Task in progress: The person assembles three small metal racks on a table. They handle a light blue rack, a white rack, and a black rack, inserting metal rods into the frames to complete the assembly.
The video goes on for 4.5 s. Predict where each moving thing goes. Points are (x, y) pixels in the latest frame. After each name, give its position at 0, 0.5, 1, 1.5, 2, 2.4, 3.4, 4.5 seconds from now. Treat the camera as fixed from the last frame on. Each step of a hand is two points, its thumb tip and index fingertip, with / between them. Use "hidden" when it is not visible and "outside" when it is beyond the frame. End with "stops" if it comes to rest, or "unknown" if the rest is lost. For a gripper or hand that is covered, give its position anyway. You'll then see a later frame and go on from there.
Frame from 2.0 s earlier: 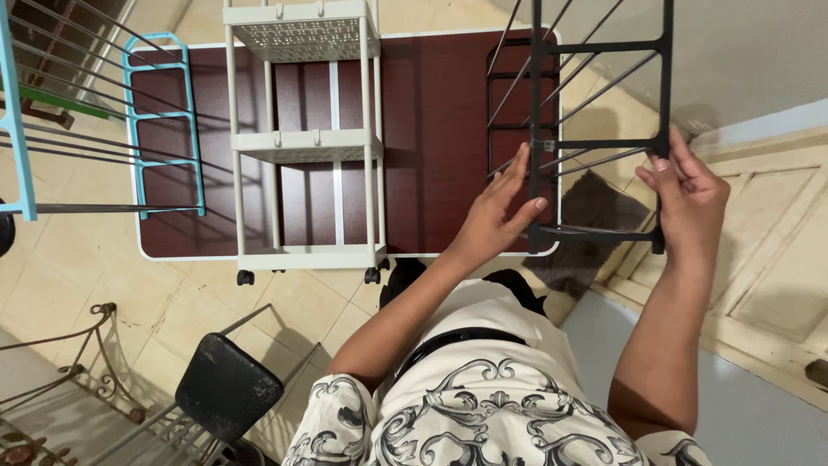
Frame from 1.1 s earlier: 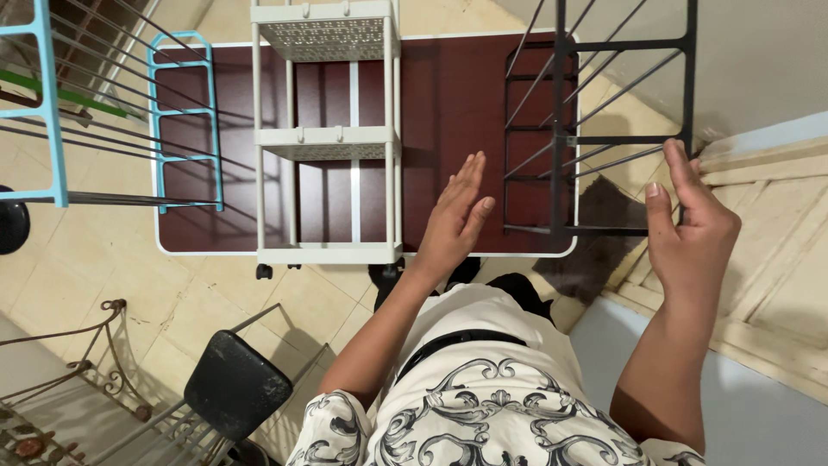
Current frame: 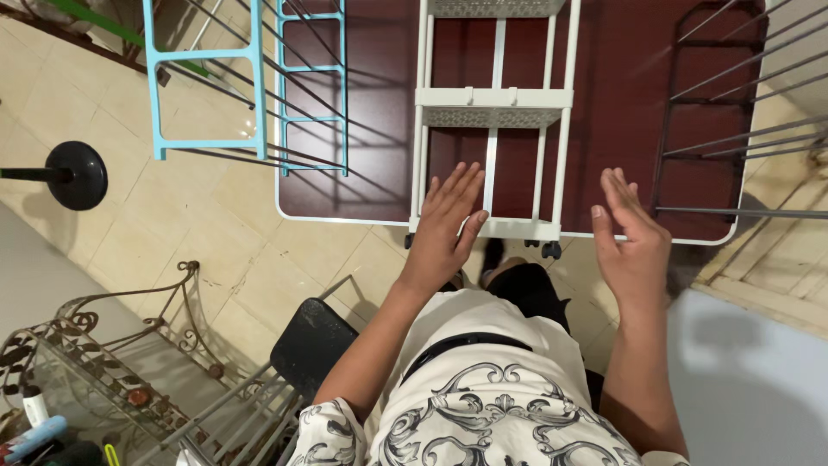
white plastic wheeled rack: (493, 106) (493, 106) (495, 97) (492, 98) (522, 98) (548, 95) (554, 105) (544, 132)
left hand: (485, 213)/(482, 171) (448, 207)/(440, 171) (425, 192)/(410, 165) (429, 194)/(416, 161) (446, 194)/(436, 161) (466, 192)/(456, 159) (478, 193)/(467, 159) (421, 194)/(417, 164)
right hand: (597, 205)/(604, 171) (564, 196)/(566, 164) (561, 191)/(577, 171) (554, 197)/(573, 178) (578, 202)/(592, 179) (606, 199)/(620, 176) (609, 204)/(624, 182) (531, 181)/(541, 156)

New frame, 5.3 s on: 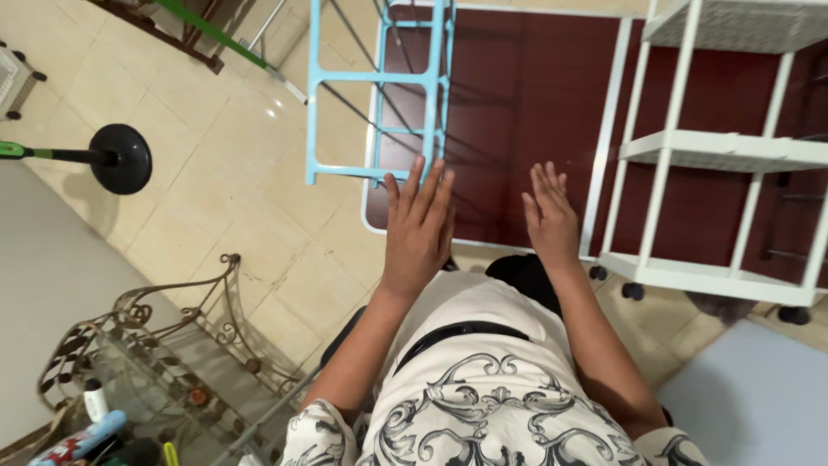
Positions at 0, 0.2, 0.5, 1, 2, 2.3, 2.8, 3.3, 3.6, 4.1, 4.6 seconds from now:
light blue rack with metal rods: (392, 78) (392, 78) (395, 80) (388, 83) (508, 77) (507, 82) (511, 81) (502, 77) (488, 82) (479, 88) (469, 83)
thin silver metal rod: hidden hidden hidden hidden (502, 197) (506, 197) (508, 197) (494, 193) (479, 195) (475, 198) (469, 190)
left hand: (449, 206)/(449, 171) (427, 199)/(411, 159) (411, 197)/(412, 166) (378, 196)/(390, 171) (404, 200)/(408, 184) (409, 205)/(414, 185) (413, 200)/(412, 181) (400, 191)/(401, 173) (389, 194)/(389, 176) stops
right hand: (526, 192)/(532, 167) (479, 195)/(482, 168) (443, 193)/(443, 179) (447, 190)/(441, 178) (505, 199)/(500, 191) (504, 202)/(497, 192) (501, 198)/(496, 192) (489, 196)/(482, 188) (478, 195)/(472, 191) (426, 200)/(426, 190) (390, 187)/(389, 178)

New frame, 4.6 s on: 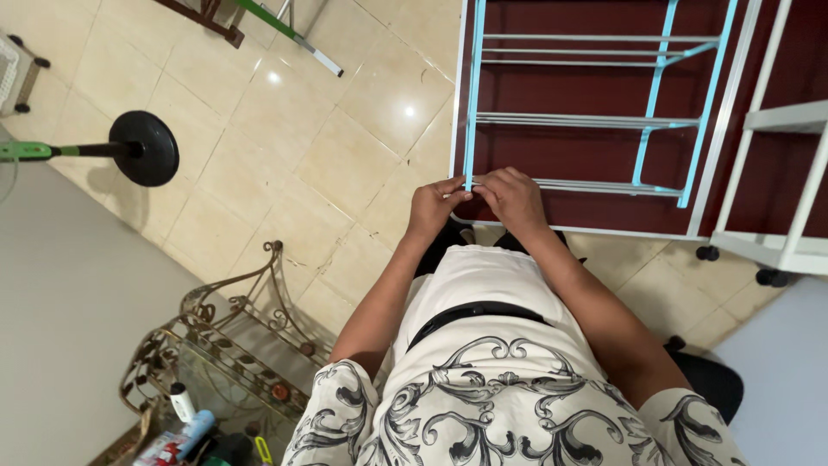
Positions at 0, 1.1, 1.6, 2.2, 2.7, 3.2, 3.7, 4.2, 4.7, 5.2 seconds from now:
light blue rack with metal rods: (589, 62) (593, 67) (598, 65) (601, 61) (606, 58) (614, 51) (576, 48) (537, 52) (532, 55) (526, 56)
thin silver metal rod: (576, 186) (585, 185) (587, 184) (589, 181) (591, 181) (596, 172) (577, 175) (535, 179) (527, 176) (520, 178)
left hand: (468, 195)/(464, 178) (475, 201)/(477, 164) (479, 200)/(480, 164) (478, 199)/(479, 162) (483, 197)/(482, 163) (505, 187)/(514, 162) (548, 187)/(556, 166) (600, 189)/(603, 174) (594, 181)/(589, 183) (594, 184)/(583, 184)
right hand: (478, 189)/(477, 180) (479, 194)/(479, 185) (481, 192)/(482, 183) (482, 190)/(484, 180) (493, 187)/(489, 176) (593, 181)/(595, 166) (676, 184)/(692, 163) (626, 191)/(635, 174) (616, 190)/(623, 182) (612, 191)/(617, 181)

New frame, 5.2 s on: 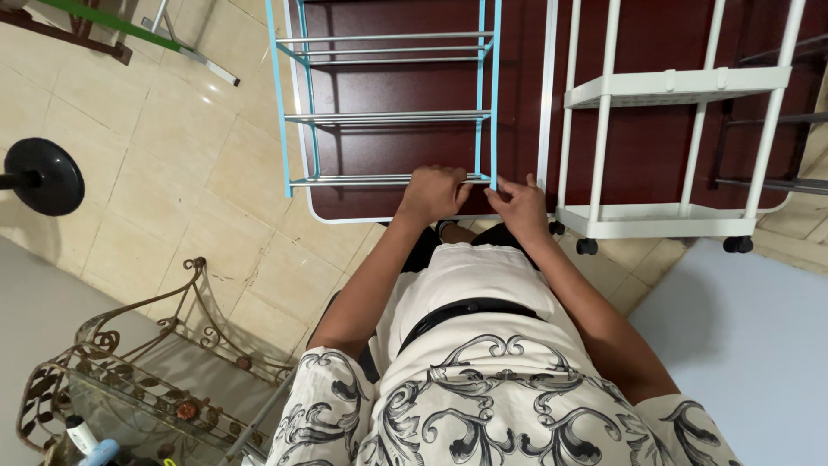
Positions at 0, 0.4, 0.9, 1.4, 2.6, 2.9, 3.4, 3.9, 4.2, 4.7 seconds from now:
left hand: (468, 183)/(459, 184) (488, 186)/(479, 181) (482, 191)/(481, 185) (481, 192)/(474, 193) (473, 188)/(468, 184) (491, 192)/(487, 185) (491, 187)/(483, 186) (487, 190)/(483, 192) (483, 191)/(485, 190) (470, 193)/(483, 185)

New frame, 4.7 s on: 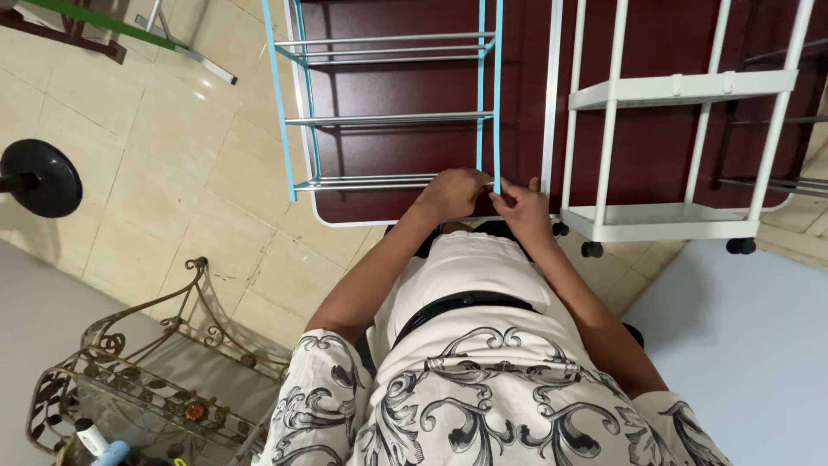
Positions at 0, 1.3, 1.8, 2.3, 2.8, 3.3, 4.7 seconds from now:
light blue rack with metal rods: (391, 60) (390, 61) (384, 59) (385, 55) (390, 51) (392, 56) (418, 69)
thin silver metal rod: (393, 186) (394, 186) (391, 184) (391, 180) (393, 180) (396, 186) (444, 191)
left hand: (474, 193)/(487, 185) (491, 191)/(482, 188) (484, 187)/(478, 185) (485, 189)/(472, 195) (500, 199)/(479, 189) (486, 203)/(481, 184) (340, 195)/(334, 184)
right hand: (492, 195)/(496, 183) (492, 179)/(497, 177) (489, 177)/(494, 174) (487, 178)/(495, 174) (493, 172)/(496, 171) (489, 195)/(496, 182) (379, 192)/(382, 184)

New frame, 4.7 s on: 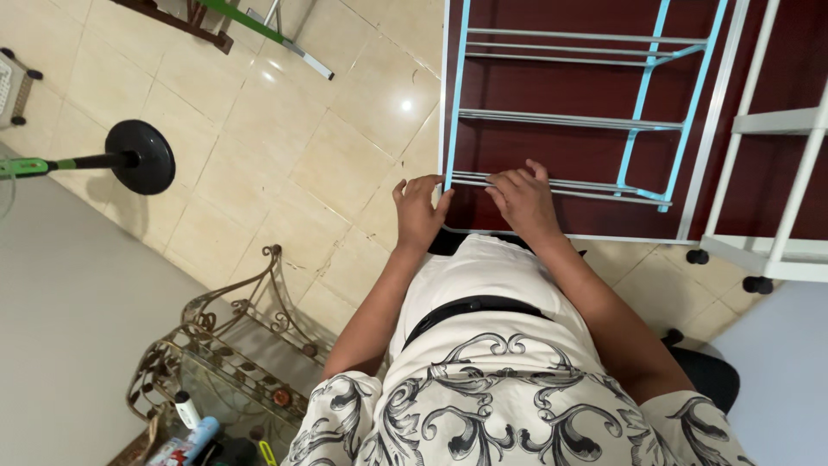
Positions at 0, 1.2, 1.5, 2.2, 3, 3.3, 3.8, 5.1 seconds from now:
light blue rack with metal rods: (576, 62) (598, 60) (598, 55) (587, 9) stops
thin silver metal rod: (560, 192) (584, 194) (585, 202) (537, 173) (599, 135) (619, 121) (647, 82) (617, 76)
left hand: (450, 191)/(443, 180) (469, 195)/(462, 169) (479, 194)/(476, 189) (429, 160)/(428, 156) (577, 143)/(604, 121) (604, 136)/(630, 120) (622, 107)/(633, 99) (607, 125)/(627, 82)
right hand: (488, 190)/(492, 182) (475, 192)/(481, 185) (487, 195)/(497, 184) (586, 185)/(594, 177) (657, 193)/(662, 180) (666, 186)/(670, 174) (648, 161)/(656, 154) (633, 129)/(640, 123)

